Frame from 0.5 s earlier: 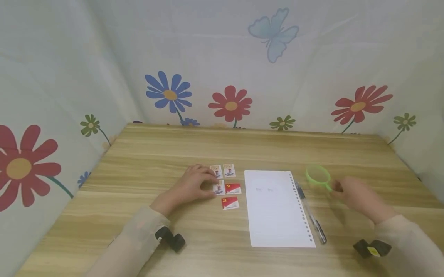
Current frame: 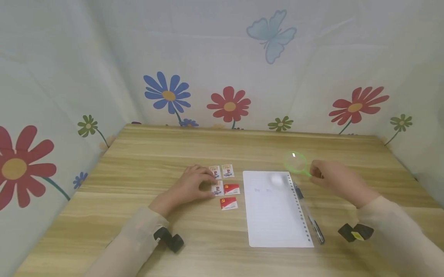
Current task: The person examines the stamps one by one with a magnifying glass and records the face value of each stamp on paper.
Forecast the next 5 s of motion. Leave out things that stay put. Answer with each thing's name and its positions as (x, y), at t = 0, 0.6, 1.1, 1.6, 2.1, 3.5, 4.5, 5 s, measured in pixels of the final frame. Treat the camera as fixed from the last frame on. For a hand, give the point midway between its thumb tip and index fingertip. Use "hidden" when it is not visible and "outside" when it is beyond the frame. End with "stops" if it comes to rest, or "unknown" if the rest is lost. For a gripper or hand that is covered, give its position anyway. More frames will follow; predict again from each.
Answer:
green magnifying glass: (302, 168) (260, 171) (235, 181) (229, 186) (227, 189) (252, 177) (310, 173) (323, 182)
left hand: (212, 188) (212, 189) (211, 188) (210, 187) (210, 187) (218, 185) (238, 193) (244, 197)
right hand: (303, 180) (267, 177) (243, 186) (239, 191) (238, 191) (256, 183) (297, 183) (310, 192)

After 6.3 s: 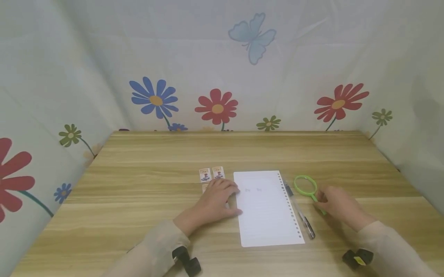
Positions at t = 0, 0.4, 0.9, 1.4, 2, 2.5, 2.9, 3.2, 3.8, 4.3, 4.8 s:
black and clear pen: (299, 211) (299, 211) (299, 211) (299, 211) (300, 210) (299, 197) (295, 183) (292, 179) (293, 165) (286, 159) (294, 162)
right hand: (310, 202) (310, 196) (295, 192) (286, 196) (283, 198) (285, 189) (288, 180) (287, 178) (283, 168) (276, 168) (275, 172)

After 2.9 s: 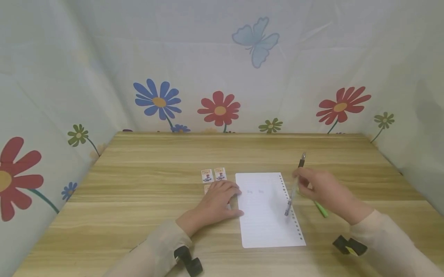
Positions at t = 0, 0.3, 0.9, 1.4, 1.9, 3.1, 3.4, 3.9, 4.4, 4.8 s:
black and clear pen: (296, 185) (293, 181) (294, 167) (287, 161) (295, 164) (287, 179) (291, 181) (294, 184) (298, 185) (297, 185)
right hand: (289, 182) (288, 180) (284, 170) (278, 170) (276, 174) (261, 182) (261, 186) (263, 186) (267, 187) (268, 186)

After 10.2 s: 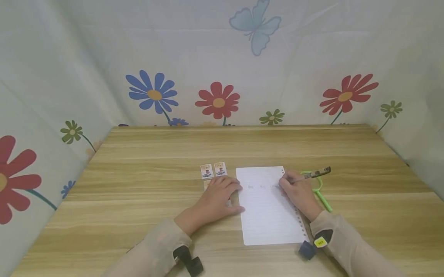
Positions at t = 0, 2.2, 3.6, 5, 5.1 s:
black and clear pen: (303, 178) (308, 174) (291, 193) (307, 205) (307, 207)
right hand: (275, 181) (276, 173) (293, 174) (291, 179) (289, 181)

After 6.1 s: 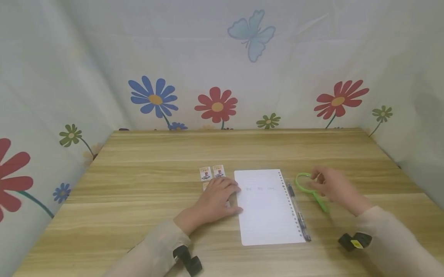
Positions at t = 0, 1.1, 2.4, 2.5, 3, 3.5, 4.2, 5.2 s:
green magnifying glass: (311, 190) (313, 179) (300, 170) (296, 167) (275, 153) (242, 151) (215, 164) (213, 170)
left hand: (236, 197) (209, 171) (201, 173) (201, 173) (201, 174) (201, 174) (198, 173) (197, 174)
right hand: (302, 182) (311, 201) (310, 189) (306, 184) (280, 163) (249, 159) (225, 170) (224, 173)

